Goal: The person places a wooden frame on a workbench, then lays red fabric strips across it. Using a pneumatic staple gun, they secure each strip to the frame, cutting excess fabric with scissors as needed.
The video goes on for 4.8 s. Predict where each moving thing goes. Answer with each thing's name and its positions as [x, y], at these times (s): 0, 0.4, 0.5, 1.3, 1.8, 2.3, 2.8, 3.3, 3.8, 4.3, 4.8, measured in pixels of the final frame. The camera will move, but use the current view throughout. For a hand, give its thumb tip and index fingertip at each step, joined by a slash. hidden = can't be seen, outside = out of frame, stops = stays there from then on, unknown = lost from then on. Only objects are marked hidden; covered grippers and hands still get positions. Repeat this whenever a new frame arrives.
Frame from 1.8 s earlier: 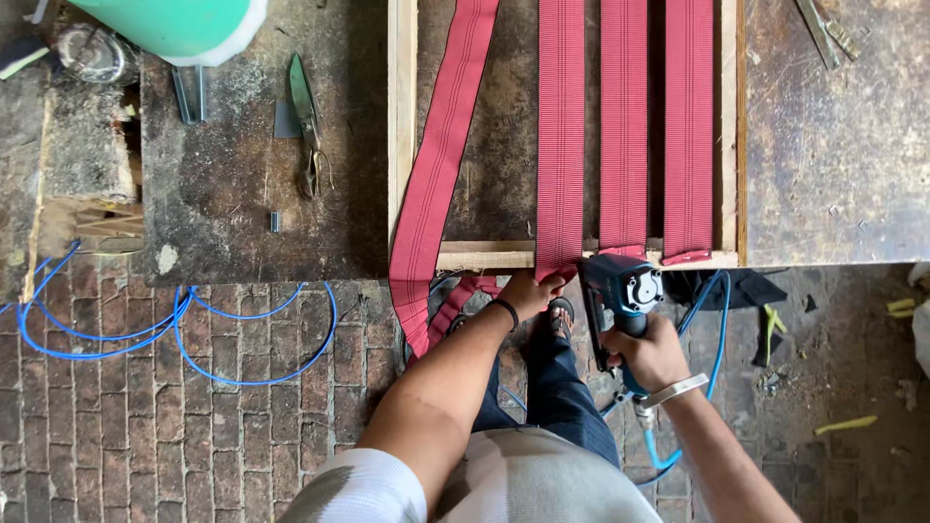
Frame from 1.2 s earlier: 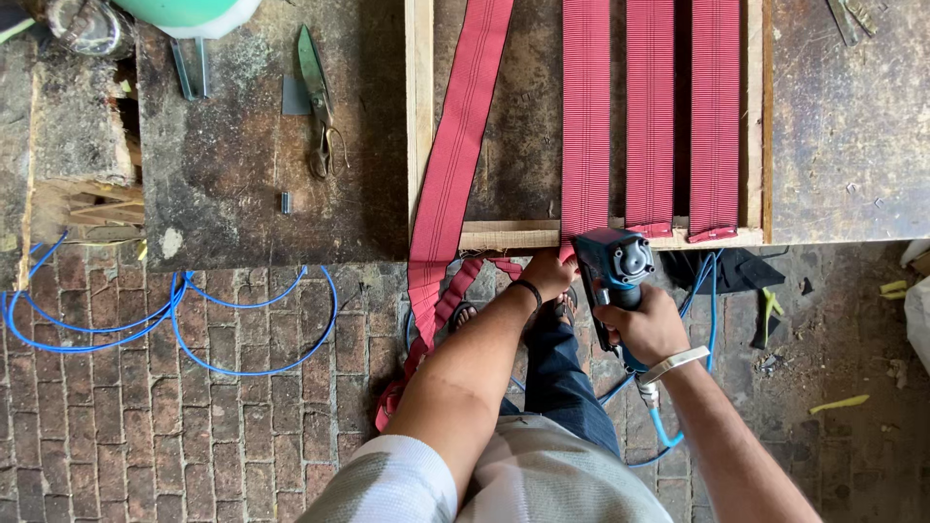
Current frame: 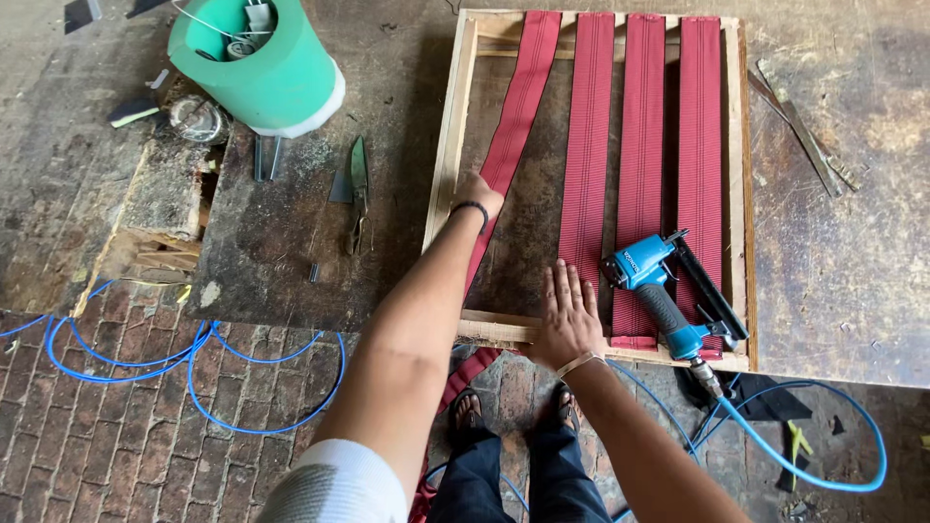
blue pneumatic staple gun: [668, 295] [668, 295] [668, 295] [668, 295] [668, 295] [671, 283] [553, 381] [529, 381] [513, 380] [645, 372] [701, 271]
red fabric strip: [501, 167] [522, 161] [527, 167] [521, 232] [528, 217] [527, 204] [525, 221] [524, 234] [526, 233] [514, 223] [511, 191]
long red fabric webbing: [462, 378] [462, 378] [462, 378] [462, 378] [462, 378] [462, 378] [462, 378] [462, 378] [462, 378] [462, 378] [464, 437]
left hand: [509, 195]/[478, 170] [530, 194]/[543, 197] [536, 198]/[551, 203] [531, 364]/[538, 387] [532, 349]/[537, 364] [532, 360]/[533, 370] [531, 370]/[531, 373] [533, 376]/[534, 380] [532, 372]/[539, 378] [521, 363]/[524, 363] [460, 379]/[463, 374]
right hand: [519, 339]/[552, 264] [528, 337]/[557, 260] [525, 335]/[557, 258] [543, 330]/[554, 266] [549, 342]/[549, 263] [643, 303]/[691, 272] [547, 411]/[560, 423] [521, 409]/[532, 423] [510, 406]/[523, 417] [646, 405]/[666, 361] [683, 295]/[672, 249]

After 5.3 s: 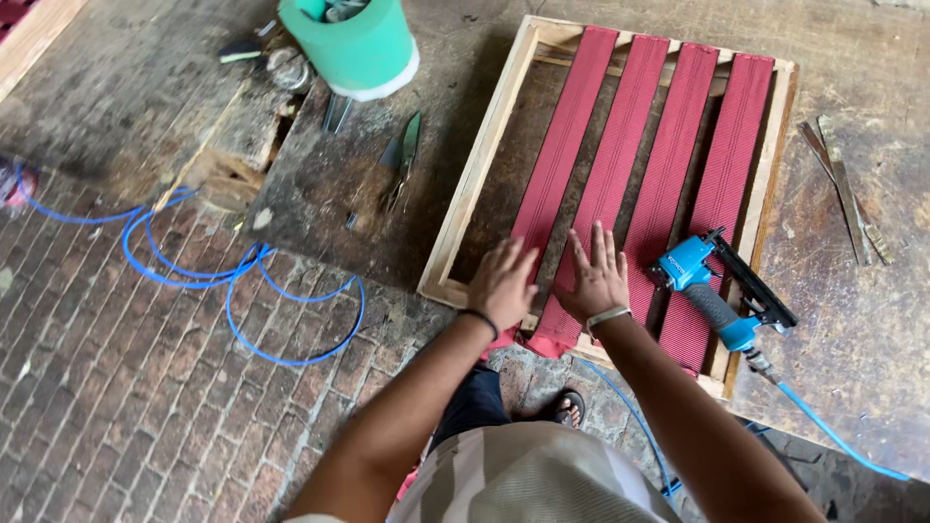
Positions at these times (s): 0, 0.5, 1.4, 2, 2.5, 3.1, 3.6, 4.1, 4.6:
metal scissors with brass handles: [404, 164] [404, 164] [407, 173] [546, 275] [599, 326] [632, 372] [586, 349] [573, 336] [577, 333]
red fabric strip: [559, 160] [538, 167] [529, 171] [529, 171] [529, 171] [529, 171] [529, 171] [529, 171] [511, 194]
long red fabric webbing: [501, 343] [501, 343] [501, 343] [501, 343] [501, 343] [361, 470] [348, 470] [353, 458] [352, 452]
left hand: [530, 284]/[528, 248] [533, 290]/[546, 236] [422, 174]/[418, 173] [563, 265]/[561, 283] [521, 335]/[510, 327] [517, 340]/[507, 340] [514, 338]/[509, 344] [515, 338]/[509, 343] [471, 328]/[467, 333]
right hand: [555, 282]/[577, 230] [540, 279]/[574, 238] [540, 288]/[579, 246] [567, 340]/[548, 324] [618, 393]/[635, 398] [657, 416]/[673, 416] [620, 385]/[633, 385] [602, 369]/[614, 372] [601, 361]/[609, 366]

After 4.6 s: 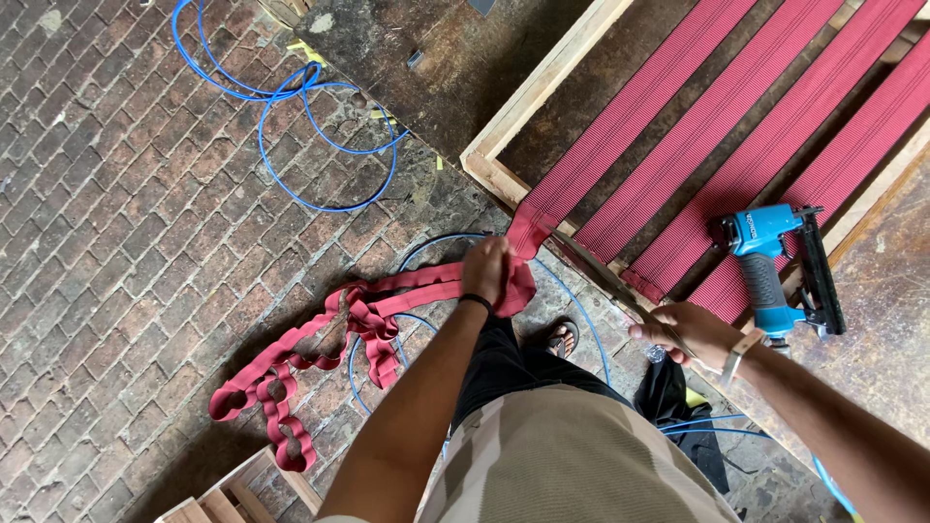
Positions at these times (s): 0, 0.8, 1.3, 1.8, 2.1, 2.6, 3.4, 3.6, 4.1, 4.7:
metal scissors with brass handles: [622, 293] [579, 264] [564, 257] [569, 200] [500, 103] [487, 18] outside stops
red fabric strip: [632, 109] [635, 102] [673, 47] stops
long red fabric webbing: [360, 308] [352, 321] [360, 316] [415, 141] outside outside outside outside [535, 70] outside
left hand: [515, 243]/[508, 247] [522, 248]/[519, 254] [503, 258]/[497, 261] [405, 39]/[409, 44] outside outside outside outside [570, 7]/outside outside
right hand: [633, 331]/[638, 339] [601, 306]/[620, 319] [587, 293]/[590, 304] [576, 252]/[592, 272] [505, 154]/[520, 164] [473, 19]/[487, 47] [482, 28]/[491, 31] [461, 114]/[465, 108] [539, 214]/[541, 199] outside

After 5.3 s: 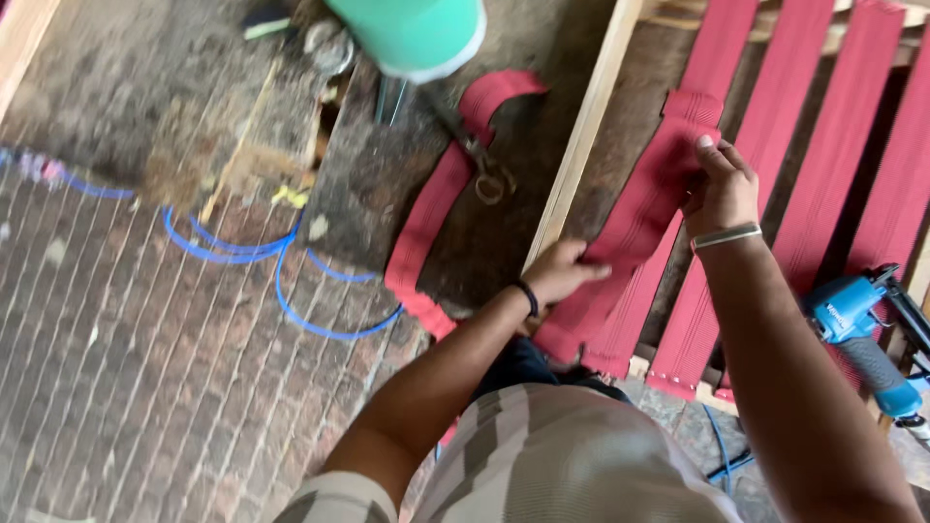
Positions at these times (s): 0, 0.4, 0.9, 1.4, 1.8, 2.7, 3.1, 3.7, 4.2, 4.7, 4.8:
long red fabric webbing: [639, 218] [601, 254] [586, 314] [619, 300] [589, 298] [613, 242] [525, 311] [568, 310] [589, 300] [597, 309] [603, 313]
left hand: [607, 267]/[601, 258] [593, 266]/[576, 249] [544, 360]/[528, 339] [483, 343]/[488, 346] [496, 312]/[498, 312] [521, 361]/[521, 355] [245, 385]/[278, 372] [567, 345]/[534, 316] [479, 373]/[460, 340] [572, 399]/[556, 363] [571, 404]/[545, 371]
right hand: [698, 142]/[692, 144] [595, 324]/[583, 316] [620, 338]/[591, 334] [843, 169]/[818, 204] [762, 226]/[676, 224] unknown

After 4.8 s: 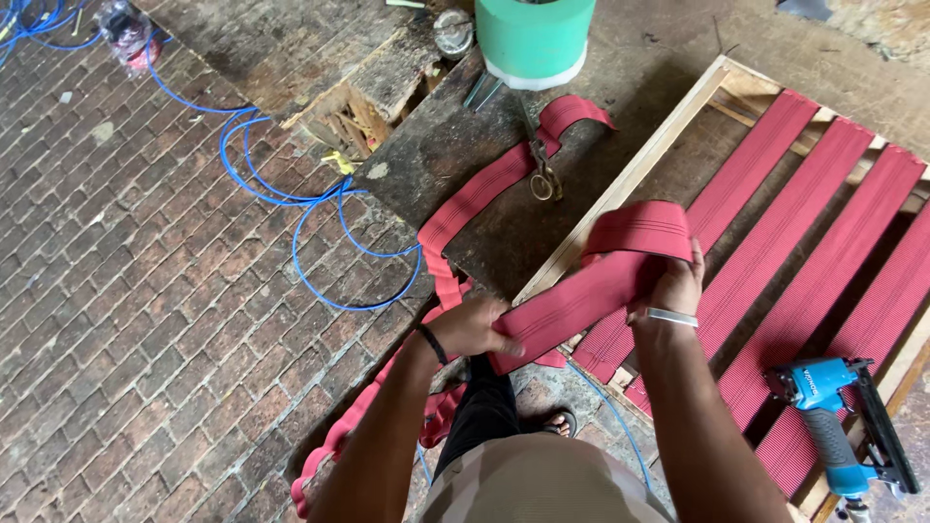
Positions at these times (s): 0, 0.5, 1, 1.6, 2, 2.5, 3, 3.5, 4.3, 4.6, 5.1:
blue pneumatic staple gun: [836, 424] [836, 424] [836, 424] [836, 424] [836, 424] [836, 424] [821, 522] [837, 140] [831, 93] [816, 91] [816, 93]
long red fabric webbing: [584, 298] [566, 292] [580, 269] [623, 281] [709, 239] [705, 187] [690, 193] [697, 190] [697, 187] [695, 183] [698, 176]
left hand: [524, 356]/[513, 329] [449, 340]/[445, 313] [571, 236]/[561, 220] [631, 246]/[637, 227] [743, 184]/[747, 168] [802, 103]/[799, 103] [791, 108]/[788, 109] [794, 114]/[792, 110] [779, 113]/[792, 108] [768, 101]/[786, 95] [768, 89]/[775, 77]
right hand: [683, 244]/[698, 233] [706, 230]/[712, 226] [594, 275]/[598, 264] [647, 259]/[656, 242] [757, 195]/[761, 186] [840, 332]/[871, 322] [757, 520]/outside [794, 168]/[796, 189] [808, 117]/[807, 125] [797, 114]/[796, 125] [793, 110]/[792, 124]

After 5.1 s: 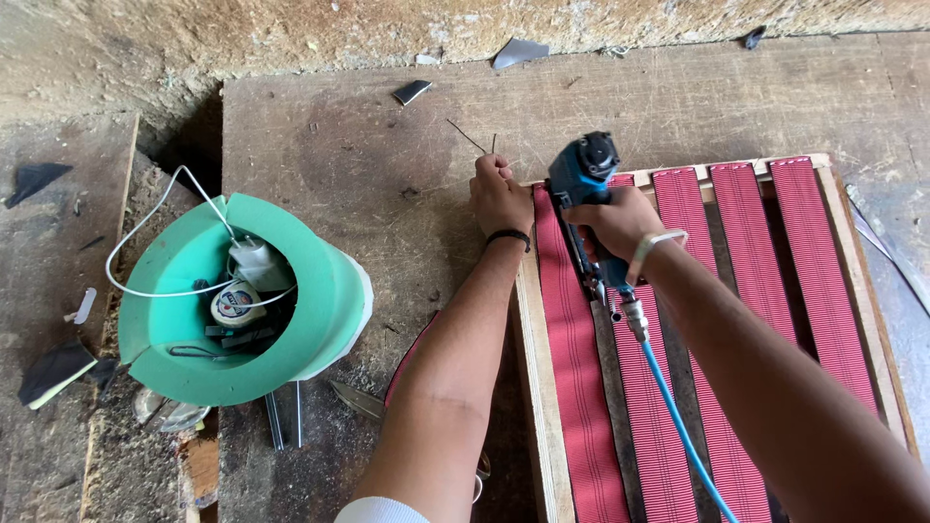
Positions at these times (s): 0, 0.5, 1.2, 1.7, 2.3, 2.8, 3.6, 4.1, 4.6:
blue pneumatic staple gun: [590, 211] [629, 217] [591, 211] [649, 246] [798, 371] [768, 362] stops
long red fabric webbing: [573, 356] [575, 353] [575, 353] [575, 353] [600, 386] [594, 379] [633, 479] [606, 513] [592, 500]
left hand: [507, 175]/[503, 163] [499, 178]/[495, 167] [505, 174]/[499, 166] [501, 173]/[499, 165] [599, 329]/[577, 297] [587, 378]/[536, 366] [616, 456]/[637, 459] outside outside
right hand: [571, 217]/[582, 228] [603, 224]/[608, 231] [569, 217]/[580, 228] [621, 246]/[630, 252] [744, 413]/[771, 372] outside/[648, 497] outside/[649, 500] outside/[653, 506] outside/[656, 518]

